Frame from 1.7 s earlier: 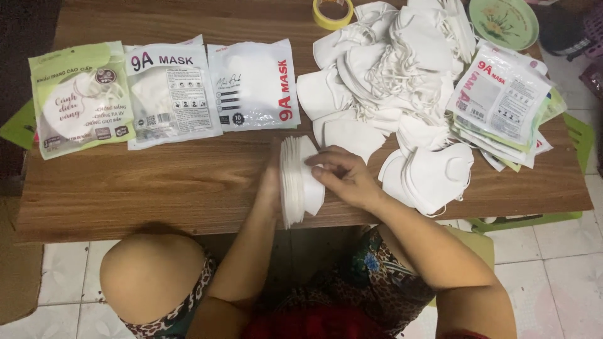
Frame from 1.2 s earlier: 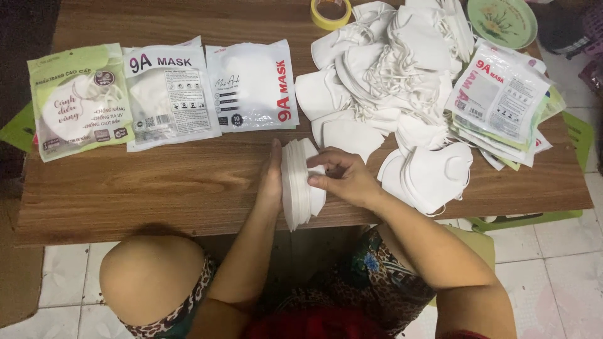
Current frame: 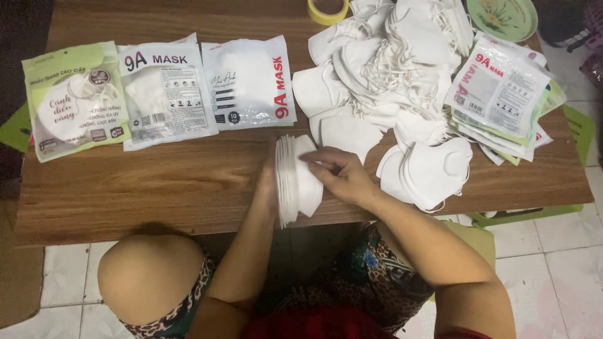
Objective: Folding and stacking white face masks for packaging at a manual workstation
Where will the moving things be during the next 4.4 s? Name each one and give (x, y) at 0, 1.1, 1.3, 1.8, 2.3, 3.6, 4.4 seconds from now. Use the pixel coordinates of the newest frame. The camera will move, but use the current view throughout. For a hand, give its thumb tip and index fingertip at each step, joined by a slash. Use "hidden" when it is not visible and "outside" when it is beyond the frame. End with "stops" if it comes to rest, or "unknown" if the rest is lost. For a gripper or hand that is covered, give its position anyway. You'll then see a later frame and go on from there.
right hand: (309, 163)/(301, 157) (303, 178)/(299, 153) (306, 174)/(303, 139) (305, 180)/(300, 156) (306, 174)/(301, 147) (311, 165)/(305, 149) (305, 176)/(299, 158)

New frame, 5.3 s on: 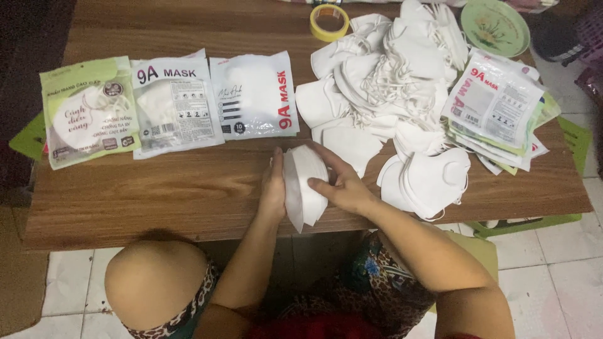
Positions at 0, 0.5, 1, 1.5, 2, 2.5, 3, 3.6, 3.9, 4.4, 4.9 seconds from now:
thick stack of white masks: (304, 186) (305, 194) (290, 176) (293, 176) (224, 145) (197, 148) (130, 167) (65, 221) (205, 182) (309, 183) (330, 158)
white pouch with red 9A MASK lettering: (493, 100) (493, 100) (493, 100) (493, 100) (493, 100) (493, 100) (480, 79) (221, 197) (225, 209) (221, 193) (222, 193)
left hand: (279, 148)/(294, 155) (321, 181)/(307, 163) (286, 192)/(279, 178) (282, 185)/(281, 172) (244, 161)/(242, 151) (223, 165)/(221, 154) (163, 176)/(161, 166) (121, 219)/(102, 203) (221, 197)/(216, 193) (270, 208)/(260, 189) (259, 180)/(246, 166)
right hand: (311, 179)/(311, 144) (306, 196)/(302, 181) (300, 190)/(299, 169) (304, 182)/(300, 167) (428, 116)/(426, 102) (460, 134)/(459, 124) (479, 94)/(480, 96) (200, 177)/(216, 145) (256, 152)/(242, 151) (311, 190)/(308, 174) (336, 159)/(338, 134)

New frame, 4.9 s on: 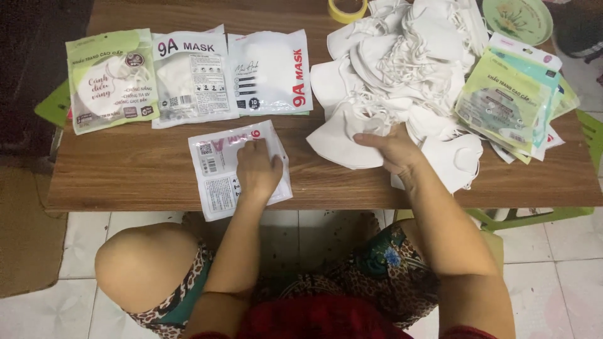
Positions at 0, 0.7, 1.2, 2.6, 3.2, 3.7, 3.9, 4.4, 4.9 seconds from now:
thick stack of white masks: (349, 137) (284, 149) (286, 156) hidden hidden hidden hidden hidden hidden
white pouch with red 9A MASK lettering: (239, 169) (234, 168) (232, 171) (169, 64) (123, 88) (124, 75) (122, 72) (117, 69) (122, 54)
light green mask package: (112, 80) (112, 80) (112, 80) (112, 80) (112, 80) (112, 80) (112, 80) (73, 69) (71, 60)
clear package with purple 9A MASK lettering: (192, 76) (192, 76) (192, 76) (192, 76) (192, 76) (192, 76) (192, 76) (194, 79) (197, 60)
white pouch with red 9A MASK lettering: (269, 73) (269, 73) (269, 73) (269, 73) (269, 73) (273, 75) (270, 68) (273, 67) (275, 52)
left hand: (276, 159)/(264, 144) (281, 158)/(268, 153) (246, 154)/(247, 152) (147, 94)/(132, 73) (150, 134)/(156, 94) (143, 122)/(157, 84) (142, 119)/(155, 83) (170, 131)/(159, 79) (173, 118)/(159, 56)
right hand: (354, 139)/(358, 114) (284, 155)/(285, 137) (291, 164)/(295, 154) (307, 133)/(304, 124) (346, 150)/(344, 130) (252, 121)/(239, 98) (240, 125)/(238, 92) (231, 115)/(217, 93) (234, 95)/(222, 72)

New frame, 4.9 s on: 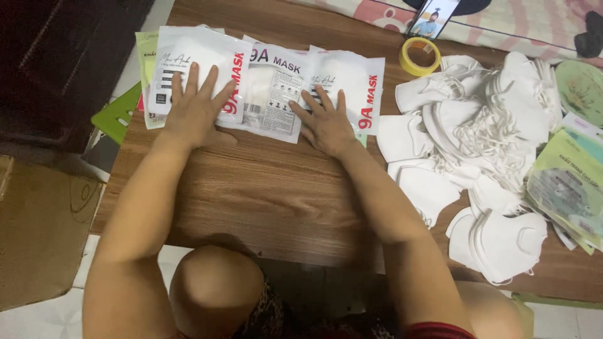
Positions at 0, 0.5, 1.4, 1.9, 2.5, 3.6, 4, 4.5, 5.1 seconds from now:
light green mask package: (149, 75) (162, 81) stops
mint green mask package: (359, 138) (339, 132) stops
white folded face mask: (427, 192) (424, 187) (403, 211) (361, 189) (362, 200) (374, 204) (368, 186) (378, 210) (384, 222)
white folded face mask: hidden hidden hidden (401, 193) (400, 192) (403, 195) (409, 200) (393, 223) (390, 226)
left hand: (235, 145)/(234, 82) (321, 196)/(343, 148) (388, 198)/(383, 179) (330, 171)/(340, 167) (339, 182)/(345, 176) (353, 186)/(356, 181) (353, 183)/(357, 177) (369, 194)/(373, 189) (381, 202)/(385, 198)
right hand: (299, 129)/(291, 103) (416, 168)/(411, 148) (402, 192)/(402, 188) (398, 189)/(403, 169) (398, 189)/(405, 169) (399, 188)/(402, 175) (407, 191)/(408, 173) (387, 209)/(388, 205) (380, 208)/(380, 203)

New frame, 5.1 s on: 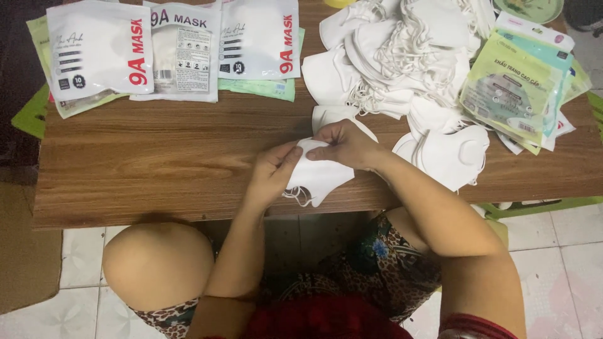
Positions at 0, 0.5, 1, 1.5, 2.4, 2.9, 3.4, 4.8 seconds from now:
white folded face mask: (305, 168) (266, 141) (264, 148) (267, 150) (296, 163) (300, 162) (269, 147) (291, 162)
white folded face mask: hidden (342, 140) (340, 140) (339, 141) (317, 169) (305, 163) hidden hidden
white folded face mask: hidden hidden hidden hidden hidden hidden (341, 139) (322, 169)
left hand: (299, 148)/(307, 144) (247, 137)/(252, 127) (240, 143)/(245, 135) (247, 144)/(252, 136) (288, 146)/(295, 142) (287, 151)/(286, 145) (247, 140)/(252, 133) (281, 149)/(288, 145)
right hand: (310, 156)/(312, 152) (344, 126)/(341, 116) (341, 136)/(342, 115) (347, 132)/(346, 115) (310, 153)/(310, 150) (311, 148)/(312, 143) (347, 132)/(345, 114) (315, 149)/(313, 145)

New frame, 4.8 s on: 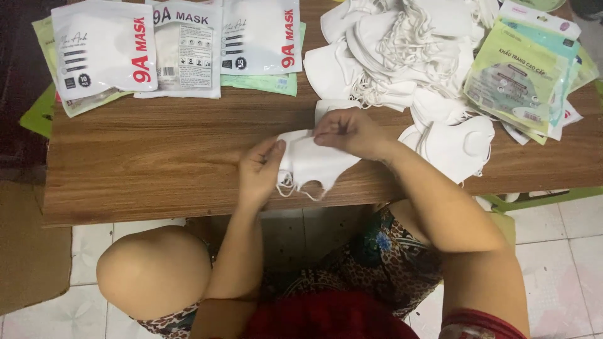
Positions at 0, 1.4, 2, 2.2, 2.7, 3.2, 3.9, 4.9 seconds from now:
white folded face mask: (293, 155) (270, 139) (270, 140) (288, 151) (307, 164) (261, 140) (269, 142) (308, 163)
white folded face mask: hidden (345, 135) (336, 143) (323, 165) (319, 162) hidden hidden hidden
white folded face mask: hidden hidden hidden hidden hidden (348, 137) (340, 133) (322, 163)
left hand: (283, 143)/(289, 138) (249, 136)/(249, 127) (257, 136)/(258, 130) (280, 143)/(283, 135) (287, 144)/(294, 140) (254, 139)/(252, 127) (254, 139)/(252, 128) (292, 148)/(294, 135)
right hand: (316, 142)/(314, 138) (349, 129)/(348, 108) (338, 131)/(333, 124) (320, 147)/(319, 144) (309, 142)/(309, 138) (344, 117)/(339, 108) (348, 118)/(344, 110) (311, 145)/(313, 143)

